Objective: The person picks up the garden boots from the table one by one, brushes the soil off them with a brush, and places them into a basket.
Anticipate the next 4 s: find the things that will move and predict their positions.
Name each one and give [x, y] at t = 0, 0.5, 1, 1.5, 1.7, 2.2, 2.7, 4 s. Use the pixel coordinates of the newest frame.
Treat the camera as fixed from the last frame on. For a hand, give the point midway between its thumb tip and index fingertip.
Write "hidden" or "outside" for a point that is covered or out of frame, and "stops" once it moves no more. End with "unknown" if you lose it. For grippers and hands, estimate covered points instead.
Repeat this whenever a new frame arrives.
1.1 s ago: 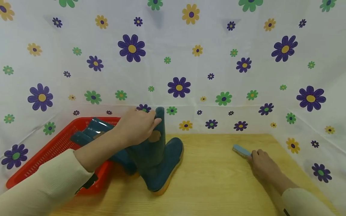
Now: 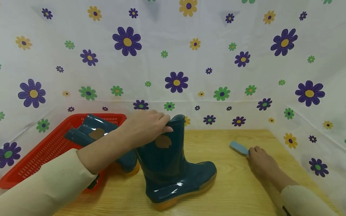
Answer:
teal rubber boot with yellow sole: [169, 167] [165, 160] [160, 158] [158, 159] [157, 158] [156, 160] [156, 161] [154, 158]
light blue brush: [242, 150] [242, 150] [240, 150] [239, 151] [237, 151] [235, 151] [233, 151] [216, 150]
brown piece of soil: [209, 182] [205, 176] [199, 162] [192, 153] [192, 153] [193, 152] [193, 153] [196, 158]
left hand: [163, 127] [157, 118] [150, 117] [146, 122] [146, 120] [144, 124] [158, 134] [177, 164]
right hand: [238, 151] [238, 152] [237, 152] [235, 153] [234, 152] [231, 151] [229, 151] [213, 150]

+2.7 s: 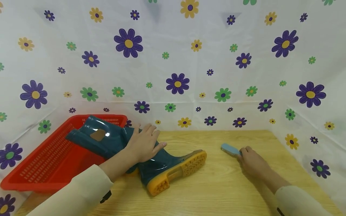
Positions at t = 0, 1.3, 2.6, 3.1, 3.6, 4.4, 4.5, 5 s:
light blue brush: [234, 152] [217, 151] [209, 152] [209, 151] [213, 147] [208, 152] [208, 152] [209, 150]
left hand: [159, 135] [178, 165] [177, 164] unknown
right hand: [230, 152] [214, 151] [207, 151] [206, 150] [209, 149] [205, 151] [205, 151] [206, 149]

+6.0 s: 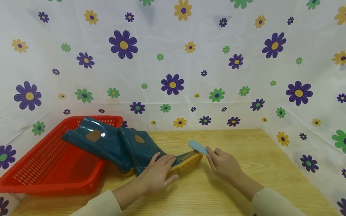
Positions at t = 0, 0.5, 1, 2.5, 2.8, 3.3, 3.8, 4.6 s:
light blue brush: [202, 149] [201, 150] [200, 152] [196, 151] [194, 153] [194, 151] [193, 149] [190, 155]
brown piece of soil: [189, 155] [189, 155] [189, 155] [186, 157] [184, 157] [184, 157] [184, 157] [181, 160]
right hand: [200, 149] [198, 150] [198, 152] [194, 151] [193, 151] [192, 150] [191, 148] [189, 154]

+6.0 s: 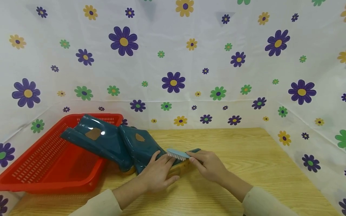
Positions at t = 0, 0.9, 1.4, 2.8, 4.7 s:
light blue brush: [182, 155] [207, 137] [217, 137] [234, 139] hidden
brown piece of soil: hidden [205, 141] [216, 141] hidden hidden
right hand: [182, 153] [205, 138] [216, 139] [231, 140] unknown

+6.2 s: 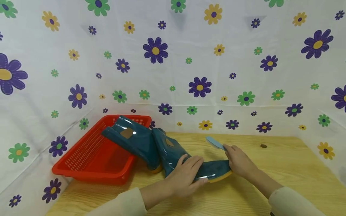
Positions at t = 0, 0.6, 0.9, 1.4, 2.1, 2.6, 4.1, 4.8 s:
teal rubber boot with yellow sole: [181, 162] [185, 167] [185, 168] [186, 171] [189, 176] [189, 172] [195, 153] [193, 152]
light blue brush: [218, 145] [219, 146] [219, 147] [220, 150] [221, 156] [223, 153] [215, 141] [199, 137]
left hand: [199, 163] [168, 131] [165, 138] [164, 136] [165, 134] [173, 130] [185, 118] [183, 120]
right hand: [217, 147] [217, 149] [218, 149] [218, 151] [221, 156] [221, 154] [213, 142] [198, 137]

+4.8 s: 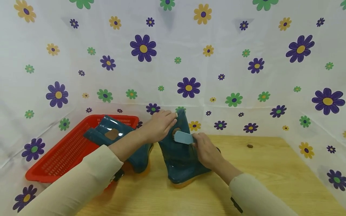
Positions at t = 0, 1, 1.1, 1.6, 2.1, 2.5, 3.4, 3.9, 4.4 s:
light blue brush: [188, 139] [195, 135] [198, 135] [193, 136] [182, 134] [190, 136] [184, 136] [191, 126] [185, 134]
right hand: [186, 138] [192, 134] [194, 134] [191, 134] [182, 132] [189, 133] [184, 134] [188, 129] [185, 133]

